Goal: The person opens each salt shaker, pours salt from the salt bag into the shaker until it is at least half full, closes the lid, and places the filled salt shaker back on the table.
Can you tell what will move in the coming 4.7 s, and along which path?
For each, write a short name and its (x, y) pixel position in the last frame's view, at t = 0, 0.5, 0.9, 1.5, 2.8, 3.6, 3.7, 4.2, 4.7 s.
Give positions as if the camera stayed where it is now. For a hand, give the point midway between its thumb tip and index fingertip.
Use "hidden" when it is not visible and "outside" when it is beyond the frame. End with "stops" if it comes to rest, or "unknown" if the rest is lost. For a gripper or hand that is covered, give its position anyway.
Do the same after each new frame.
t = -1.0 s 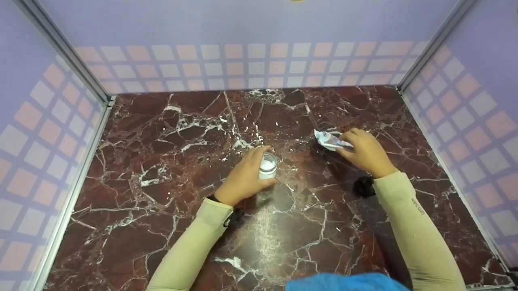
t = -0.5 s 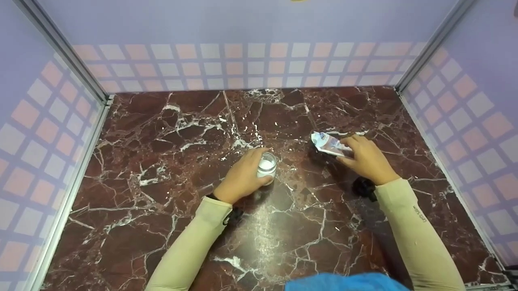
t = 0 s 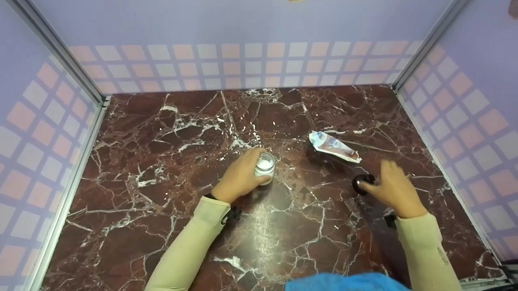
black shaker lid: (363, 184) (360, 187) (302, 171) (265, 157) stops
right hand: (363, 169) (357, 185) (302, 170) (262, 156) stops

